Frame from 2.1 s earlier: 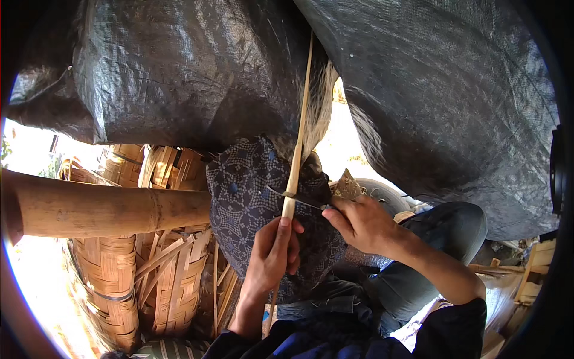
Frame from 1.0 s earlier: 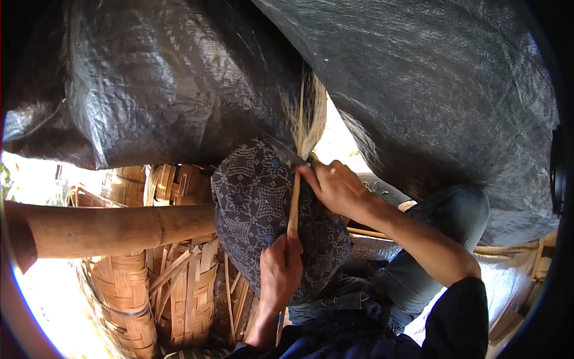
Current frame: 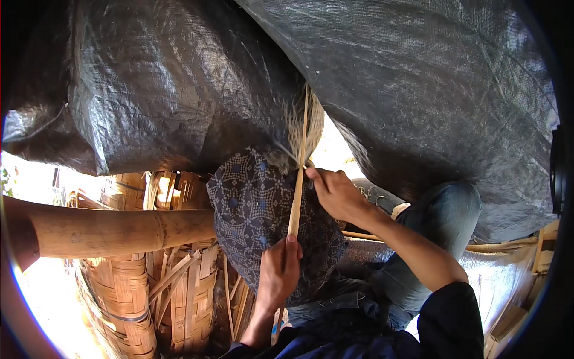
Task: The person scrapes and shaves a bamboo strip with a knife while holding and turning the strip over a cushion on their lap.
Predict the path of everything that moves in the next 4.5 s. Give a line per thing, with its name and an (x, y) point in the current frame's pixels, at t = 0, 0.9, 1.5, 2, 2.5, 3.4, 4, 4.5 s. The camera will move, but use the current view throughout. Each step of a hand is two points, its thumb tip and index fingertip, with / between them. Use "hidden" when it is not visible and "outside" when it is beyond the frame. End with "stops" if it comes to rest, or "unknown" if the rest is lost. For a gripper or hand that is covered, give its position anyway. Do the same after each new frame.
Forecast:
long thin bamboo strip: (297, 199) (296, 191) (299, 200) (278, 185) (284, 195) (278, 186) (285, 194) (291, 191)
knife with blue handle: (300, 162) (311, 212) (306, 156) (290, 218) (285, 189) (291, 202) (301, 154) (302, 208)
left hand: (288, 236)/(296, 256) (297, 224)/(293, 238) (296, 229)/(293, 243) (275, 217)/(283, 238) (282, 223)/(287, 239) (267, 218)/(280, 237) (282, 222)/(293, 243) (294, 226)/(293, 236)
right hand: (312, 173)/(317, 185) (311, 219)/(329, 224) (312, 169)/(325, 177) (301, 221)/(312, 218) (289, 195)/(307, 204) (295, 211)/(309, 215) (312, 166)/(319, 176) (304, 220)/(323, 221)

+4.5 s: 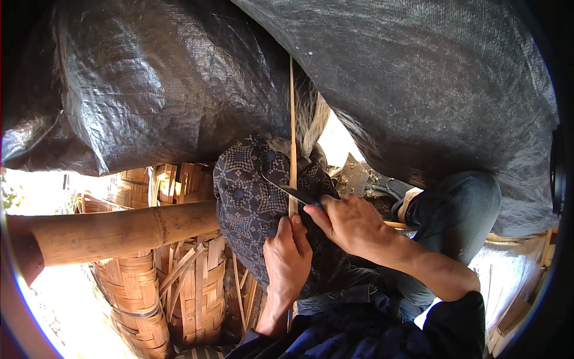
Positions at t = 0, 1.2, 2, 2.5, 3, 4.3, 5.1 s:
long thin bamboo strip: (293, 181) (296, 196) (296, 191) (292, 197) (263, 195) (292, 204) (289, 207)
knife with blue handle: (305, 199) (291, 161) (305, 206) (318, 156) (262, 92) (289, 163) (304, 246)
left hand: (297, 220)/(297, 230) (294, 225)/(296, 239) (294, 233)/(299, 247) (289, 235)/(297, 252) (262, 245)/(278, 259) (294, 244)/(294, 258) (292, 250)/(290, 263)
right hand: (307, 213)/(329, 213) (291, 165)/(313, 177) (310, 219)/(329, 216) (313, 138)/(316, 160) (248, 124)/(257, 137) (296, 180)/(324, 178) (307, 263)/(337, 258)

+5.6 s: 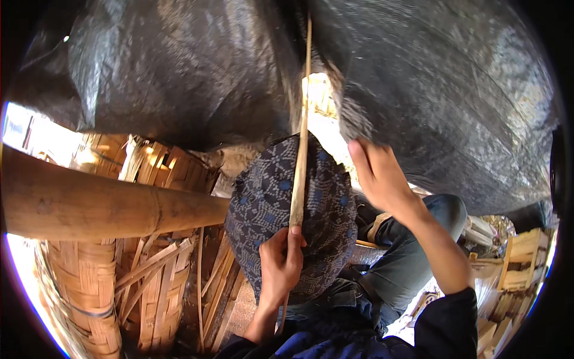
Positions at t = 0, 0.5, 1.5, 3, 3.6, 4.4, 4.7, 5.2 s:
long thin bamboo strip: (299, 187) (297, 186) (298, 187) (306, 192) (308, 186) (313, 186) (319, 175) (316, 176)
knife with blue handle: (314, 216) (311, 212) (316, 221) (327, 216) (325, 203) (322, 186) (337, 106) (333, 198)
left hand: (295, 226)/(299, 247) (289, 228)/(302, 249) (281, 231)/(297, 254) (289, 232)/(298, 258) (295, 225)/(311, 246) (309, 217)/(324, 232) stops
right hand: (345, 153)/(354, 165) (315, 229)/(336, 228) (322, 234)/(338, 229) (332, 229)/(351, 225) (346, 138)/(358, 150) (331, 191)/(352, 194) (345, 117)/(357, 127) (341, 210)/(360, 206)

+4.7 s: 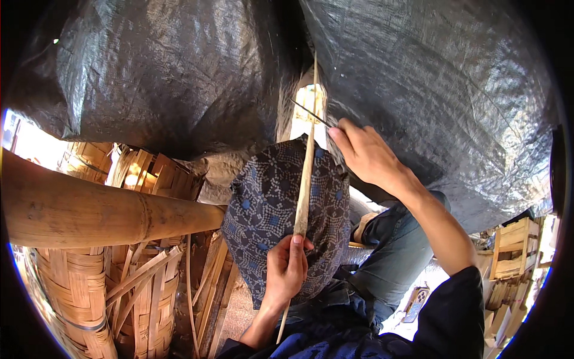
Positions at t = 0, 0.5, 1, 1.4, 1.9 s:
long thin bamboo strip: (304, 193) (301, 194) (299, 198) (298, 194) (299, 205)
knife with blue handle: (325, 123) (317, 216) (308, 213) (294, 205) (304, 200)
right hand: (333, 135)/(344, 145) (325, 228)/(344, 224) (313, 226)/(338, 224) (298, 218)/(326, 213) (308, 213)/(330, 213)

